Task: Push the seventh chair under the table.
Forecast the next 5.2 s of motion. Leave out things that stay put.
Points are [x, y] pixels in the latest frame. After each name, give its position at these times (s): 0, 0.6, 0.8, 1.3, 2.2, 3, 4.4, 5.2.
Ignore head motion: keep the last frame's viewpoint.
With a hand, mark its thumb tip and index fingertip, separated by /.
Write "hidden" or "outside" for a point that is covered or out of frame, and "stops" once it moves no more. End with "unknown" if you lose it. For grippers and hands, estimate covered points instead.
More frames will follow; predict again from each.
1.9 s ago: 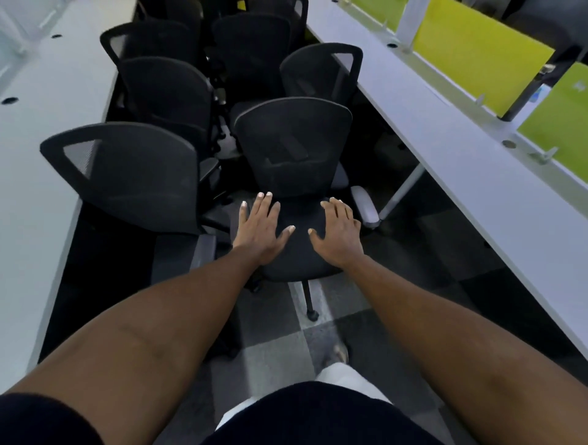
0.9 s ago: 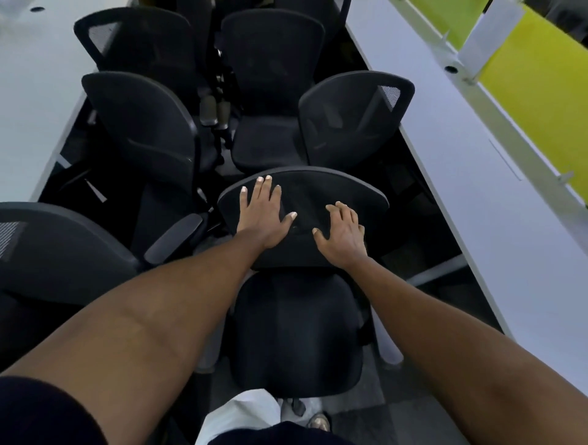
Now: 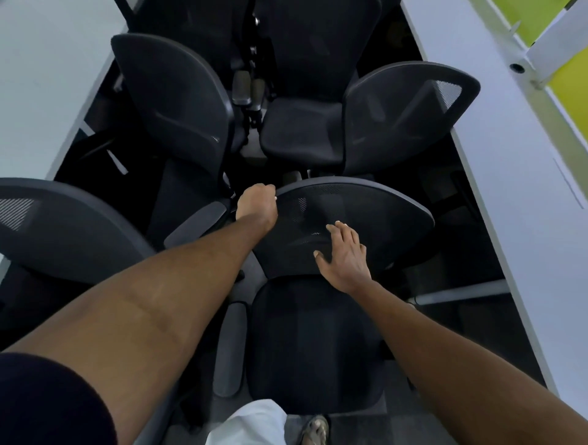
black mesh office chair: [322, 280] [290, 314] [286, 323] [281, 344] [296, 385] [318, 386] outside outside
left hand: [268, 196]/[268, 198] [191, 283]/[189, 281] [177, 326]/[170, 324] [187, 424]/[166, 420] outside outside outside unknown
right hand: [317, 252]/[331, 227] [296, 333]/[307, 300] [280, 363]/[290, 325] [242, 434]/[257, 384] outside outside outside unknown

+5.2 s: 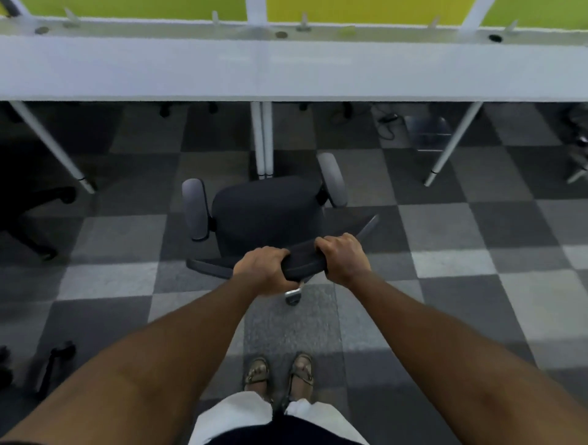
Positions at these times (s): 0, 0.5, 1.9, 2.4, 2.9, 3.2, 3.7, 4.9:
black mesh office chair: [276, 234] [357, 226] [578, 183] outside outside outside outside outside
left hand: [303, 283]/[293, 262] [361, 282]/[354, 262] outside/[580, 198] outside outside outside outside outside
right hand: [331, 264]/[324, 256] [391, 286]/[390, 275] outside outside outside outside outside outside

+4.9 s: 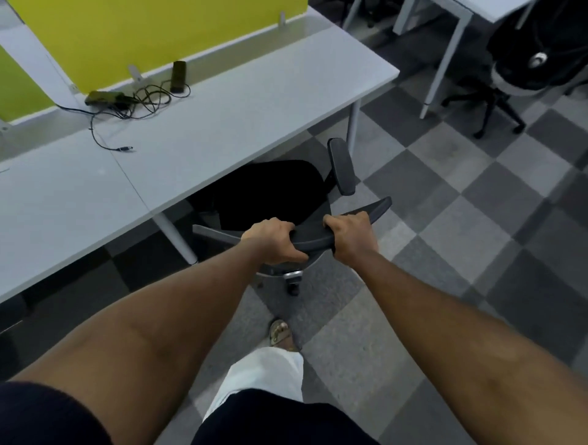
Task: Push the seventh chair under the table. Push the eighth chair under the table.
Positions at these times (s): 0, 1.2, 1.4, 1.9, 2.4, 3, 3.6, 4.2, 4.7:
black mesh office chair: [292, 220] [334, 146] [334, 141] [325, 136] [330, 133] [312, 142] [312, 142] hidden hidden
left hand: [310, 255]/[294, 236] [361, 148]/[340, 148] [362, 142]/[342, 142] [338, 131]/[320, 128] [346, 124]/[324, 121] [317, 142]/[283, 122] [180, 257]/[115, 253] outside outside
right hand: [340, 243]/[333, 229] [370, 139]/[364, 134] [370, 133]/[365, 129] [351, 120]/[346, 117] [352, 112]/[346, 106] [329, 139]/[312, 107] [194, 240]/[158, 200] outside outside

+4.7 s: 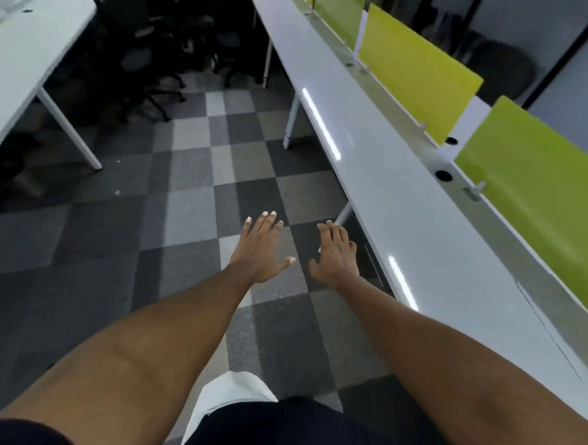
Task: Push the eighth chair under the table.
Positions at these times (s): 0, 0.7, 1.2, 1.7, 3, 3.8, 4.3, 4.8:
left hand: [293, 254]/[279, 217] [232, 130]/[218, 111] [216, 86]/[203, 72] [208, 48]/[196, 38] outside outside outside outside
right hand: [310, 261]/[322, 224] [246, 134]/[254, 110] [231, 90]/[236, 71] [216, 50]/[219, 35] [193, 0]/outside outside outside outside

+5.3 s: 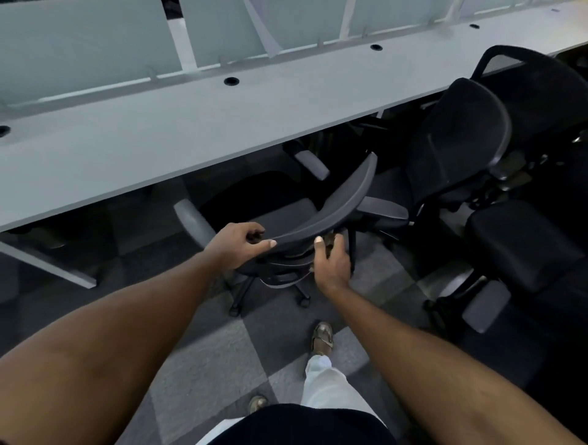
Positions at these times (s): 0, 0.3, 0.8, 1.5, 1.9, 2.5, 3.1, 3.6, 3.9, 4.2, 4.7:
black mesh office chair: [280, 229] [270, 225] [263, 240] [208, 271] [135, 326] outside outside outside outside outside outside
left hand: [279, 246]/[267, 235] [263, 258]/[253, 240] [229, 269]/[222, 261] [172, 329]/[159, 324] [96, 409]/[80, 413] outside outside outside outside outside outside
right hand: [319, 237]/[328, 239] [326, 248]/[336, 212] [304, 251]/[301, 237] [244, 279]/[239, 265] [168, 315]/[158, 309] [0, 369]/outside outside outside outside outside outside

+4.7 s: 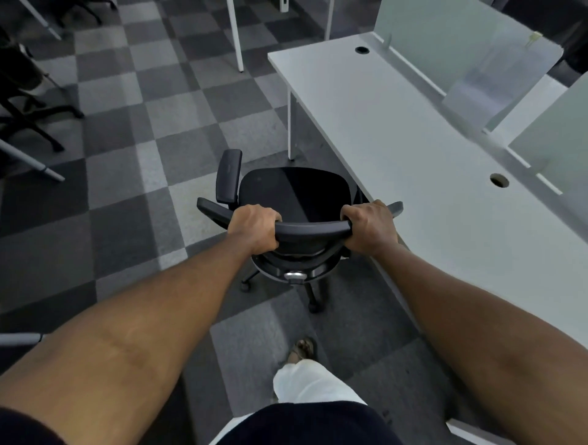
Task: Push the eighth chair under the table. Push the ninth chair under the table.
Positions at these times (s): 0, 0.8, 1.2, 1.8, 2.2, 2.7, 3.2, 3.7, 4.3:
black mesh office chair: [296, 220] [256, 139] [241, 118] [241, 88] [241, 75] [235, 74] [229, 78] [229, 78] hidden
left hand: [273, 239]/[277, 228] [228, 144]/[232, 142] [220, 116]/[227, 117] [230, 77]/[240, 80] [234, 73]/[243, 74] [232, 75]/[240, 75] [235, 101]/[266, 84] [243, 202]/[289, 195] [264, 392]/[331, 424]
right hand: [351, 238]/[350, 229] [283, 164]/[288, 161] [264, 144]/[267, 139] [254, 109]/[257, 102] [258, 105]/[263, 95] [256, 107]/[264, 96] [240, 126]/[267, 114] [241, 233]/[266, 246] [242, 440]/outside

